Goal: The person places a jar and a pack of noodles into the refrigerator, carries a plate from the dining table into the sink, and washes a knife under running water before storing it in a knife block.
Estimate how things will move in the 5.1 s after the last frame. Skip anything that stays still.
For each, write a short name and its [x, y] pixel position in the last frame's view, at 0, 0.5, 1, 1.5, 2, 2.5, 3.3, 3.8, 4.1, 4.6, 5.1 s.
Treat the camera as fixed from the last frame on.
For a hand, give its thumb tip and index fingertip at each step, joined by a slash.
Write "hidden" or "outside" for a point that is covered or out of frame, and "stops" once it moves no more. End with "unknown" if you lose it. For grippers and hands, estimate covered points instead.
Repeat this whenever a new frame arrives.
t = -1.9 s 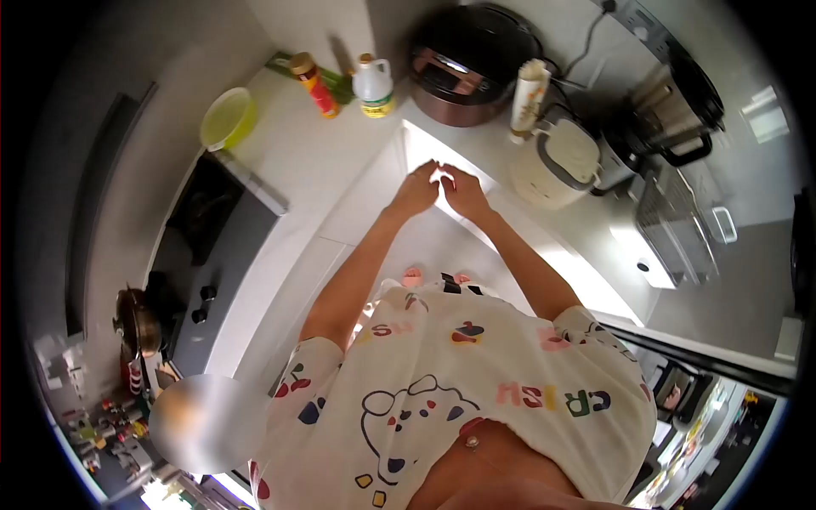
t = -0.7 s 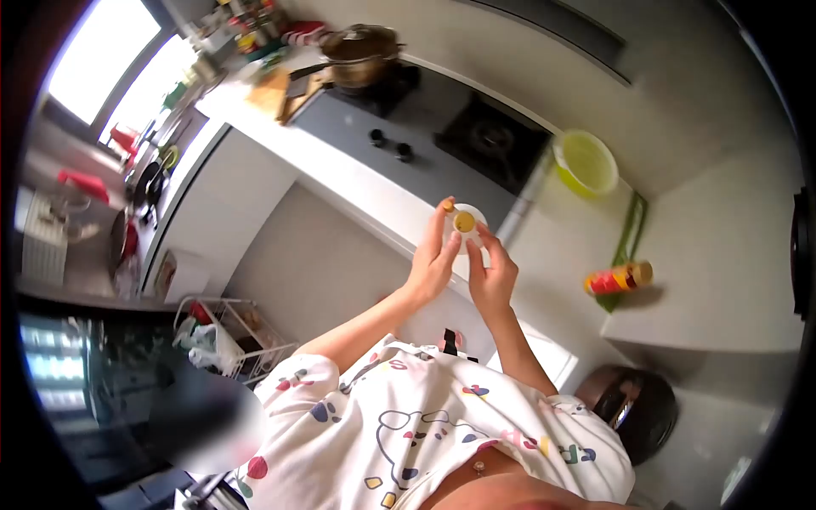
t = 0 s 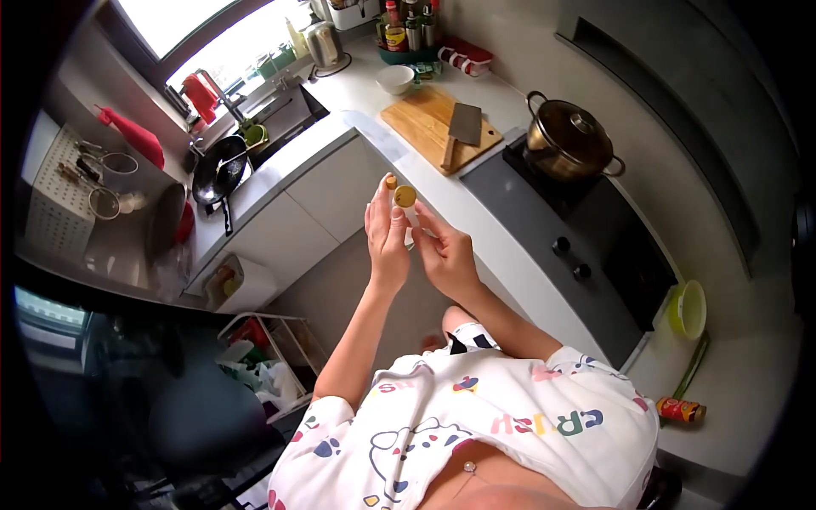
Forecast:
white plastic bottle with yellow cap: [405, 210] [372, 86] [360, 45] [374, 52] stops
green and white colander bowl: [687, 310] [687, 310] [687, 310] [687, 310] [687, 310] [687, 310] [687, 310] [687, 310] [687, 310] [692, 312] [681, 293]
left hand: [396, 207]/[390, 179] [359, 67]/[365, 61] [352, 29]/[357, 25] [364, 34]/[371, 31] [359, 30]/[361, 27] [428, 53]/[444, 47] [668, 319]/[678, 308] [698, 339]/[697, 332] [702, 353]/[698, 332] [682, 316]/[680, 304] [663, 311]/[656, 289]
right hand: [419, 230]/[419, 204] [376, 83]/[372, 80] [358, 36]/[359, 37] [367, 39]/[368, 41] [372, 39]/[376, 39] [437, 58]/[444, 56] [669, 326]/[674, 316] [700, 345]/[698, 337] [701, 362]/[698, 356] [698, 336]/[699, 332] [695, 328]/[694, 324]

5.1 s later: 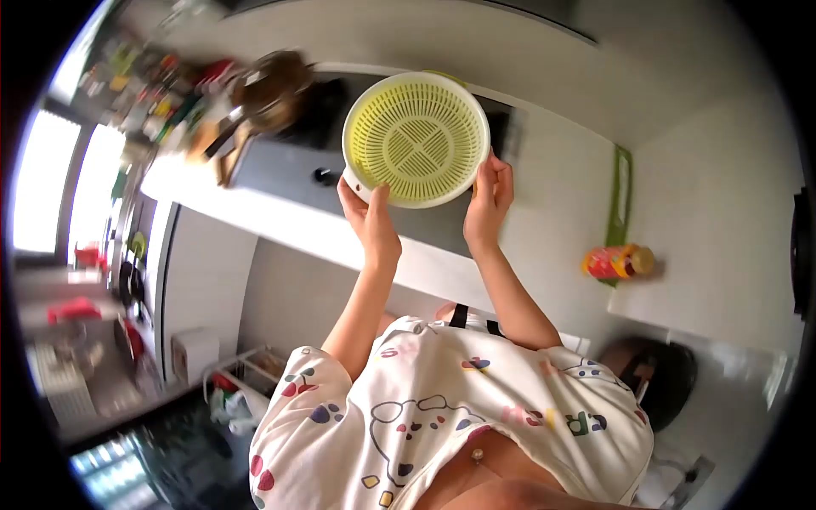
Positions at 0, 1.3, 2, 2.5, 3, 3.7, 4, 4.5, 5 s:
green and white colander bowl: [416, 140] [123, 303] [138, 286] stops
steel wok lid: [124, 345] [124, 345] [124, 345] [124, 345] [124, 345] [119, 342] [113, 311] [97, 302] [119, 283]
left hand: [382, 184]/[358, 166] [128, 323]/[127, 327] [138, 302]/[136, 308] [143, 301]/[142, 309] [132, 350]/[135, 351] [127, 355]/[130, 357] [127, 345]/[123, 334] [95, 309]/[94, 311] [111, 286]/[108, 284]
right hand: [485, 165]/[483, 160] [124, 282]/[125, 280] [140, 269]/[140, 267] [141, 268]/[142, 266] [120, 280]/[121, 279] [118, 320]/[119, 322] [115, 287]/[116, 288] [114, 274]/[117, 280] [125, 255]/[129, 255]

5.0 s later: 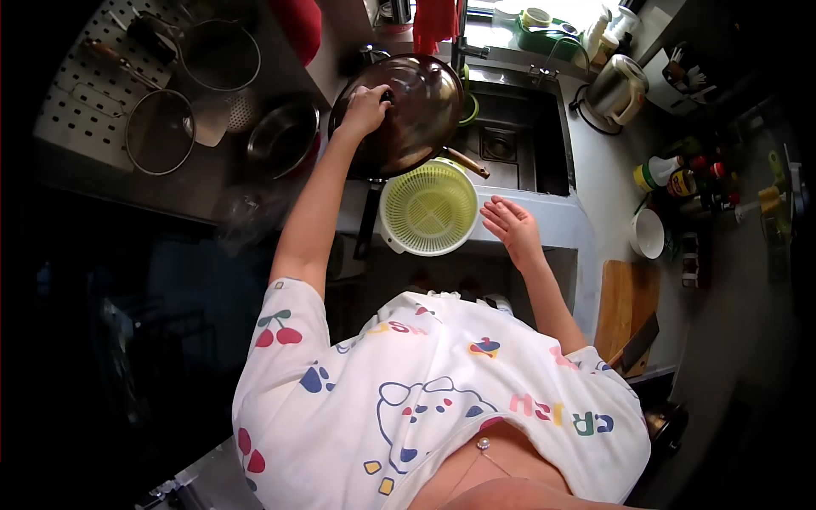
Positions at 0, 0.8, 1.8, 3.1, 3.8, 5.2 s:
green and white colander bowl: [428, 207] [444, 219] [291, 149] [268, 141] [259, 141] [259, 141]
steel wok lid: [398, 115] [390, 121] [379, 127] stops
left hand: [388, 103]/[387, 88] [395, 114]/[392, 99] [239, 168]/[246, 166] [234, 161]/[226, 160] [290, 439]/[281, 443] outside
right hand: [500, 203]/[492, 197] [487, 230]/[481, 226] [319, 117]/[325, 127] [278, 129]/[285, 121] [282, 432]/[279, 436] outside

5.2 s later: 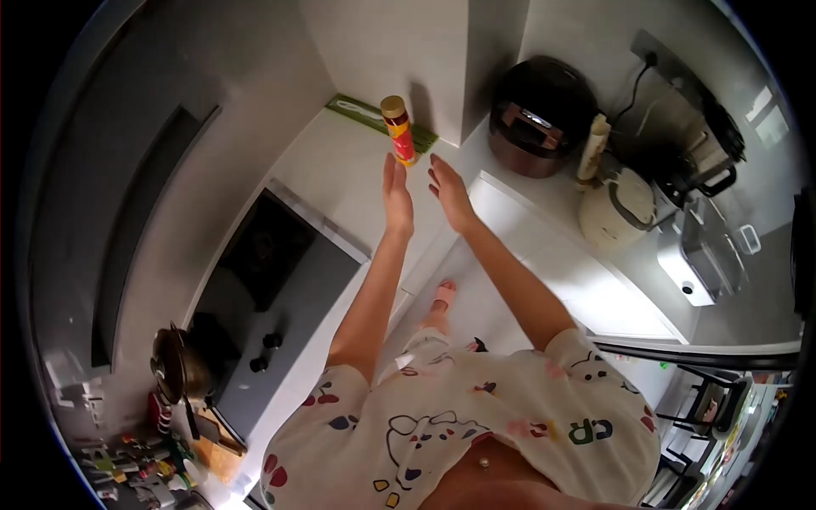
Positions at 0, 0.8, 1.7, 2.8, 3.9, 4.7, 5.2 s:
orange jar with gold lid and red label: [399, 130] [513, 171] [684, 499] hidden hidden hidden hidden
left hand: [396, 164]/[389, 156] [511, 172]/[502, 137] [690, 508]/[704, 495] unknown
right hand: [437, 161]/[432, 157] [538, 173]/[536, 157] [686, 502]/outside unknown

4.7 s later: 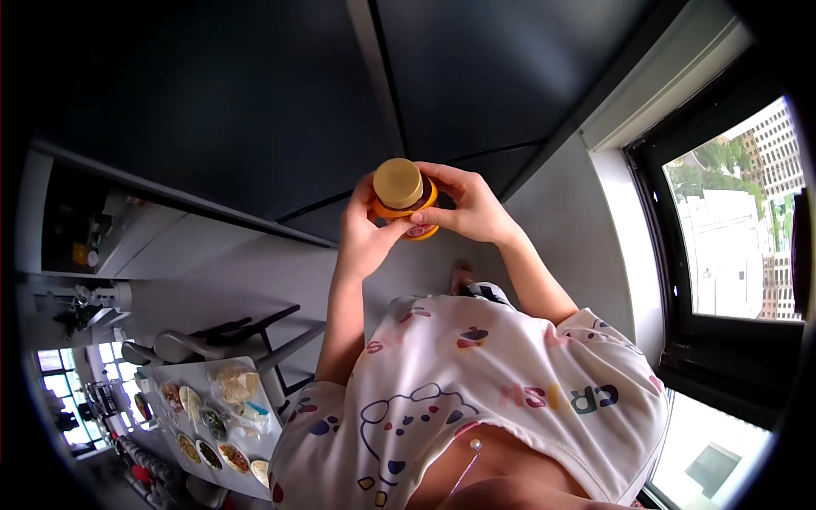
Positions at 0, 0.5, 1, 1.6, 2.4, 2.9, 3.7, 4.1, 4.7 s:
orange jar with gold lid and red label: [404, 199] [534, 135] [626, 160] [642, 169] [633, 170] [633, 170] hidden hidden [567, 113]
dark gray refrigerator door: [510, 70] [510, 70] [510, 70] [510, 70] [521, 49] [527, 40] [708, 155] [644, 125] [595, 20]
left hand: [420, 214]/[394, 176] [542, 150]/[541, 114] [630, 168]/[636, 136] [643, 170]/[646, 143] [410, 173]/[410, 168] [415, 169]/[418, 165] [497, 274]/[506, 276] [489, 270]/[487, 276] [558, 110]/[543, 101]
right hand: [415, 219]/[410, 168] [545, 146]/[555, 113] [631, 164]/[645, 150] [646, 170]/[660, 159] [430, 159]/[430, 158] [430, 163]/[430, 162] [535, 250]/[524, 247] [520, 240]/[511, 240] [588, 119]/[589, 114]

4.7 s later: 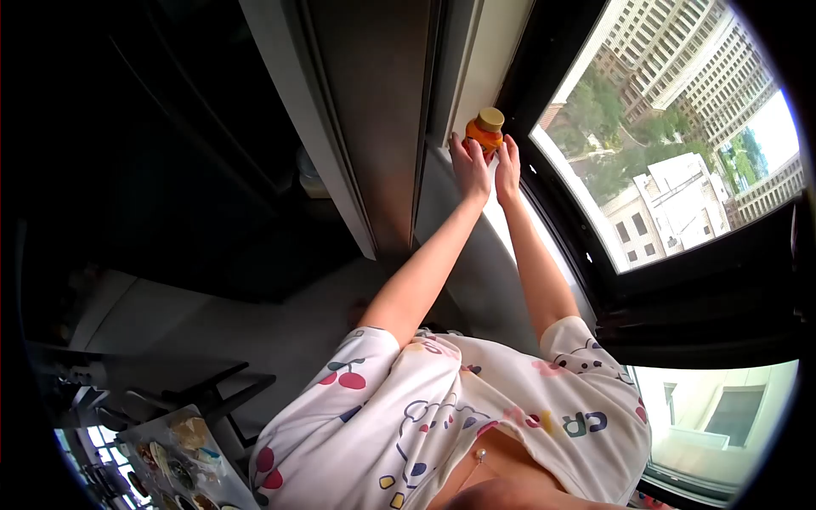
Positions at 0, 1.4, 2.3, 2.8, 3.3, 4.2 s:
orange jar with gold lid and red label: [483, 135] [239, 70] outside outside outside outside
left hand: [471, 141]/[456, 132] [211, 108]/[164, 73] outside outside outside outside
right hand: [502, 141]/[504, 134] [194, 72]/[217, 48] outside outside outside outside

